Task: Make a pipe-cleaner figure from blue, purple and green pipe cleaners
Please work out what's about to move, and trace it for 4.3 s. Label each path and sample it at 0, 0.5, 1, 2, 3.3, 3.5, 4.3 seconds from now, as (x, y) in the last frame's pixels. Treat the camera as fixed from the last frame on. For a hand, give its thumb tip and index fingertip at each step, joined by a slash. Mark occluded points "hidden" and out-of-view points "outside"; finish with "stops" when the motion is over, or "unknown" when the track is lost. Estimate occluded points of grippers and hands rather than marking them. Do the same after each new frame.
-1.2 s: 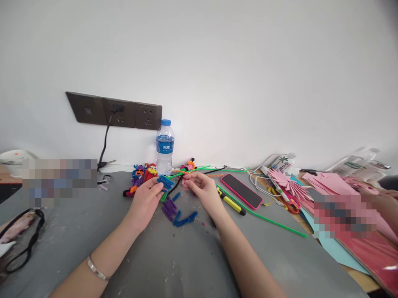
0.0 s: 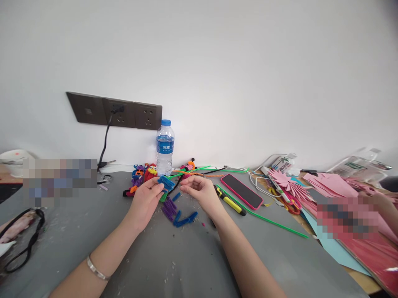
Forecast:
small bundle of blue pipe-cleaner pieces: (166, 183) (166, 182) (165, 181) (175, 191) (171, 186) stops
left hand: (166, 182)/(166, 180) (166, 182)/(165, 180) (164, 182)/(166, 182) (174, 191)/(173, 188) (171, 189)/(168, 187) stops
right hand: (179, 187)/(182, 184) (185, 181)/(181, 191) (171, 197)/(170, 189) (181, 197)/(178, 198) (176, 188)/(179, 191) (176, 189)/(180, 192) (175, 188)/(176, 187)

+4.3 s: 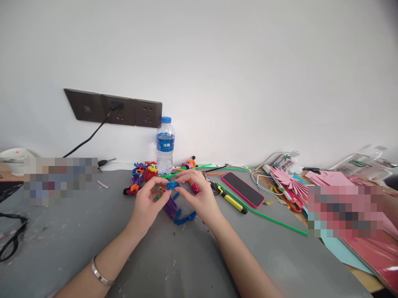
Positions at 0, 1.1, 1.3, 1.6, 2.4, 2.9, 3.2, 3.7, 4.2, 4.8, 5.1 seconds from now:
left hand: (171, 189)/(169, 186) (172, 191)/(173, 189) (171, 192)/(173, 189) (170, 193)/(172, 189) (171, 192)/(171, 188) (172, 189)/(168, 188) (170, 185)/(167, 184) (170, 184)/(166, 182) (167, 182)/(166, 179) (167, 185)/(164, 180) (166, 185)/(168, 185)
right hand: (176, 186)/(176, 185) (179, 189)/(181, 194) (179, 189)/(181, 196) (179, 188)/(181, 196) (179, 188)/(181, 193) (175, 189)/(177, 193) (173, 192)/(175, 178) (177, 187)/(176, 186) (180, 185)/(180, 184) stops

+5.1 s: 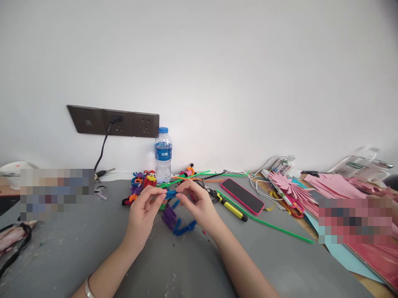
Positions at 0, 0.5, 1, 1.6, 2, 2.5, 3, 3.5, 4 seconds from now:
small bundle of blue pipe-cleaner pieces: (171, 194) (172, 193) (174, 194) (174, 195) (173, 196) (174, 196) (173, 196) (176, 189) (179, 183)
left hand: (164, 195)/(166, 194) (166, 197)/(167, 191) (165, 198)/(168, 196) (167, 197)/(168, 196) (170, 195)/(169, 197) (170, 195)/(169, 197) (170, 195)/(170, 195) (164, 199)/(165, 206) (171, 198)/(175, 197)
right hand: (178, 194)/(178, 195) (179, 193)/(180, 192) (179, 194)/(181, 193) (178, 195)/(182, 194) (178, 195)/(182, 195) (178, 195)/(183, 195) (177, 196)/(183, 195) (180, 190)/(185, 190) (185, 185)/(189, 186)

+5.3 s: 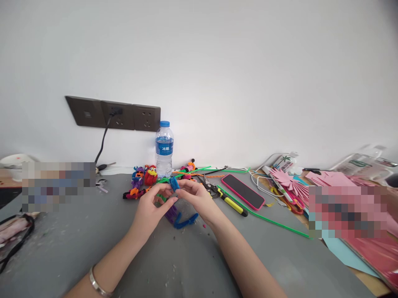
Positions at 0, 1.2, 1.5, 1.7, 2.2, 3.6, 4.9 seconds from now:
small bundle of blue pipe-cleaner pieces: (174, 184) (184, 174) (182, 175) (176, 181) (173, 187) stops
left hand: (175, 197)/(172, 191) (170, 193)/(170, 208) (172, 194)/(172, 192) (171, 191)/(171, 183) (170, 190)/(170, 185) (169, 188)/(167, 186) (170, 188)/(168, 188)
right hand: (174, 191)/(171, 186) (185, 180)/(182, 179) (183, 180)/(178, 180) (179, 187)/(175, 182) (177, 188)/(172, 184) (180, 186)/(180, 183) (180, 187)/(182, 187)

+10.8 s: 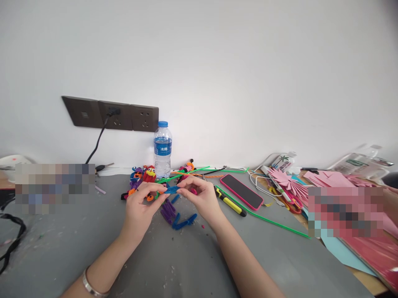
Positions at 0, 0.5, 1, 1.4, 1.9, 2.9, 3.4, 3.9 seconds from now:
left hand: (165, 193)/(165, 193) (165, 192)/(165, 192) (165, 192)/(165, 192) (164, 193)/(164, 191) (166, 192)/(165, 184) (168, 194)/(166, 189) stops
right hand: (176, 189)/(178, 189) (177, 190)/(178, 188) (176, 189)/(177, 188) (177, 189)/(177, 188) (176, 190)/(175, 187) (175, 192)/(173, 189) (175, 192)/(173, 188) (173, 198)/(169, 192)

